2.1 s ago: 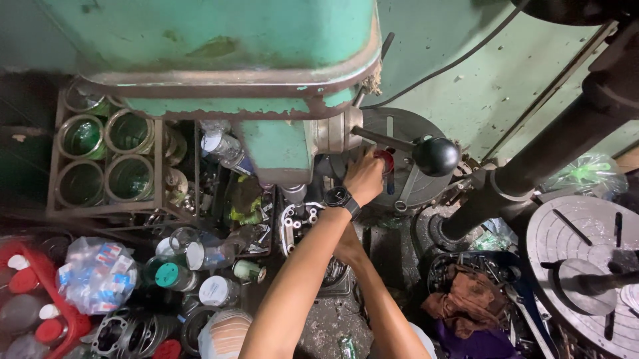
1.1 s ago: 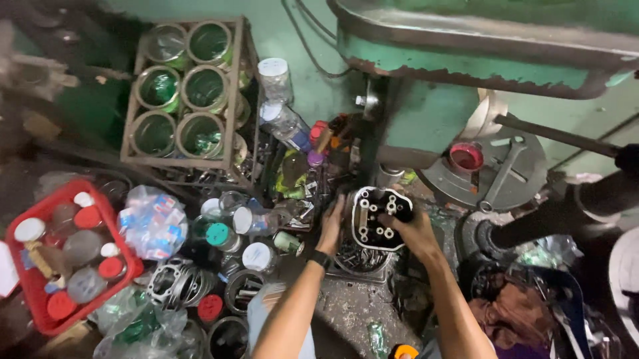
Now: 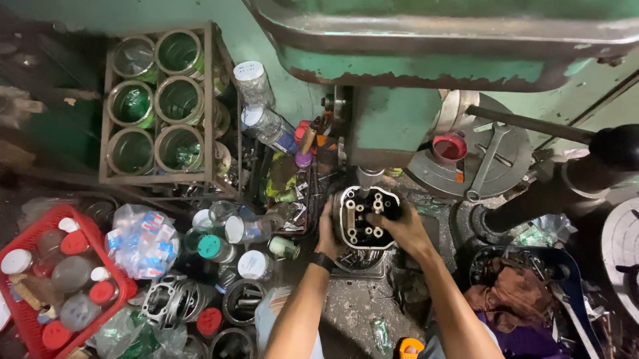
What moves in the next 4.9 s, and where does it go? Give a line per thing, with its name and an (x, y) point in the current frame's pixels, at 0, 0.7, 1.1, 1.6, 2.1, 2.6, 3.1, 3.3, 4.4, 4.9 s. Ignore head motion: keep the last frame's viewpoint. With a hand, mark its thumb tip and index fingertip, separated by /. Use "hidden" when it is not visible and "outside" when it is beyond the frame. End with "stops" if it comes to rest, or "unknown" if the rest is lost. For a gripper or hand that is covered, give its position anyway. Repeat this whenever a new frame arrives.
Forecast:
left hand: (331, 198)/(350, 195) (328, 199)/(347, 197) (326, 201)/(345, 199) (327, 201)/(347, 198) (327, 202)/(348, 198) (325, 202)/(343, 198) (326, 202)/(344, 199) (326, 202)/(344, 199) (322, 205)/(339, 199) (313, 209)/(313, 204)

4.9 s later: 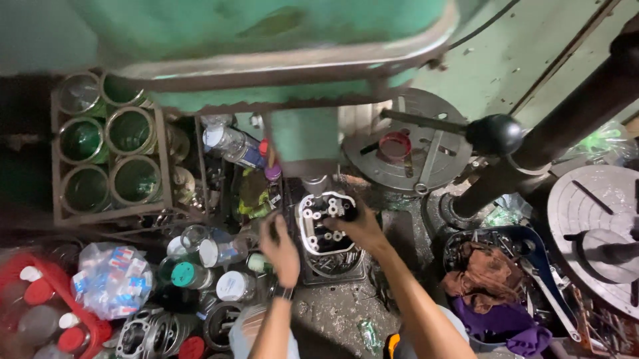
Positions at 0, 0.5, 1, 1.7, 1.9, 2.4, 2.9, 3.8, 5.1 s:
metal engine cylinder head: (327, 222) (310, 220) (309, 217) (303, 217) (304, 213) (324, 204) (321, 204) (315, 209) (314, 209)
left hand: (280, 218)/(280, 214) (372, 160)/(376, 149) (378, 160)/(379, 147) (387, 162)/(374, 132) (321, 195)/(348, 183) (282, 191)/(297, 189) (286, 189)/(308, 186) (383, 152)/(380, 136) (376, 153)/(376, 148)
right hand: (326, 223)/(338, 197) (321, 221)/(323, 208) (332, 205)/(323, 205) (317, 229)/(320, 219) (327, 218)/(323, 205) (322, 204)/(328, 175) (317, 204)/(323, 184) (329, 211)/(330, 201) (324, 213)/(331, 196)

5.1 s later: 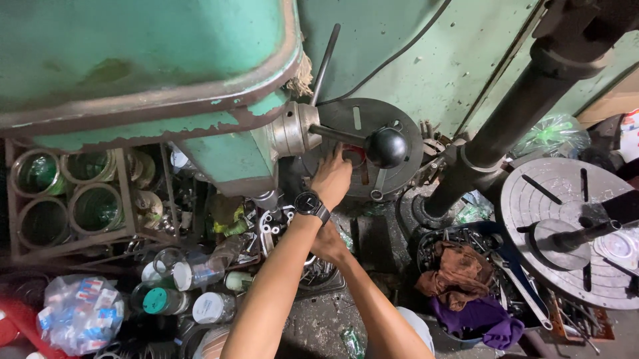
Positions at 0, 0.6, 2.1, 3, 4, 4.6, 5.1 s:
metal engine cylinder head: (285, 232) (284, 233) (306, 221) (312, 227) stops
left hand: (344, 171)/(344, 165) (350, 173)/(352, 165) (233, 237)/(281, 225) (274, 211)/(294, 206) (271, 214)/(286, 209) stops
right hand: (294, 237)/(302, 218) (294, 237)/(301, 221) (311, 221)/(314, 196) (307, 228)/(313, 210) (306, 229)/(315, 205) stops

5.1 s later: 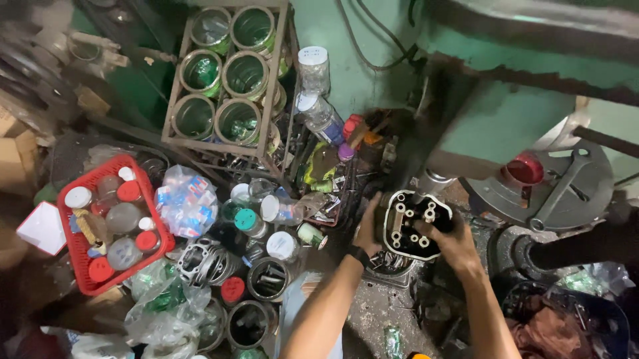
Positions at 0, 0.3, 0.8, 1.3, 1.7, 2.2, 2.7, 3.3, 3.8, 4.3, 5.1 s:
metal engine cylinder head: (416, 224) (417, 225) (415, 225) (413, 225) (412, 226) (413, 225) (414, 225) (411, 226) (409, 226) (403, 221) (386, 213)
left hand: (377, 194)/(397, 195) (376, 197)/(393, 198) (376, 196)/(395, 197) (376, 196)/(392, 197) (374, 197)/(395, 198) (375, 196)/(393, 198) (375, 197)/(393, 197) (374, 198)/(392, 200) (373, 200)/(388, 203) (533, 215)/(536, 194) (537, 200)/(540, 172)
right hand: (420, 226)/(435, 205) (417, 225)/(428, 209) (416, 227)/(425, 210) (414, 227)/(424, 211) (412, 228)/(420, 212) (414, 226)/(420, 211) (415, 226)/(424, 210) (415, 227)/(428, 200) (415, 228)/(422, 209) (432, 252)/(434, 221) (399, 231)/(401, 218)

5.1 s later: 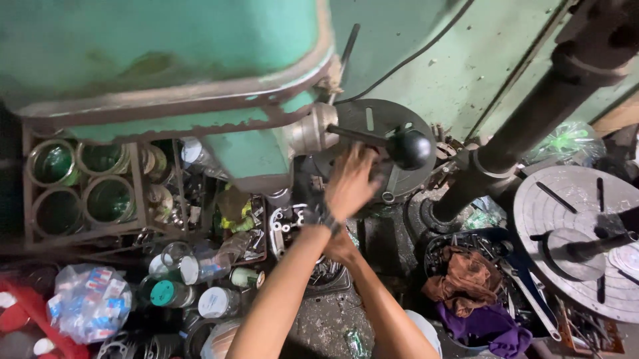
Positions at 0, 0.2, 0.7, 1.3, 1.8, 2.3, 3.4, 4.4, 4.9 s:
metal engine cylinder head: (295, 229) (296, 230) (309, 232) (314, 233) (315, 232) (311, 235) (306, 232) (313, 231) (313, 225)
left hand: (379, 180)/(372, 157) (307, 215)/(343, 198) (273, 219)/(289, 216) (275, 220)/(293, 214) (277, 220)/(291, 214) (274, 222)/(288, 214) (205, 106)/(212, 84) (277, 220)/(294, 214) (277, 218)/(296, 213)
right hand: (310, 242)/(309, 229) (323, 238)/(320, 217) (304, 235)/(310, 205) (311, 234)/(320, 214) (312, 234)/(318, 216) (307, 236)/(316, 215) (307, 232)/(316, 202) (329, 226)/(334, 216) (404, 200)/(403, 207)

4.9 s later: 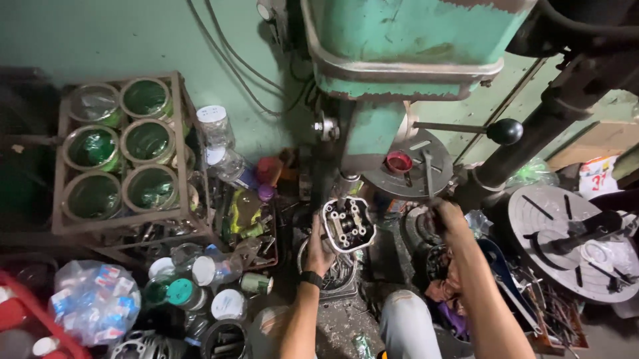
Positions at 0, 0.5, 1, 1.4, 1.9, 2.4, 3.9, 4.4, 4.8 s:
metal engine cylinder head: (347, 224) (346, 221) (339, 225) (339, 228) (343, 221) (356, 229) (357, 232) (364, 268) outside
silver combination wrench: (428, 174) (479, 232) (369, 250) (367, 238) (291, 203) (275, 228) (288, 194) (429, 320) hidden
left hand: (313, 217)/(330, 214) (315, 219)/(326, 213) (309, 221)/(316, 217) (309, 223)/(320, 218) (304, 232)/(312, 223) (306, 238)/(305, 222) (323, 239)/(317, 225) (339, 252)/(343, 244) (365, 317)/(362, 321)
right hand: (427, 202)/(424, 209) (471, 264)/(450, 268) (381, 268)/(381, 292) (378, 249)/(372, 266) (279, 200)/(266, 205) (241, 245)/(223, 270) (287, 181)/(263, 189) (391, 299)/(382, 296) (388, 340)/(390, 319)

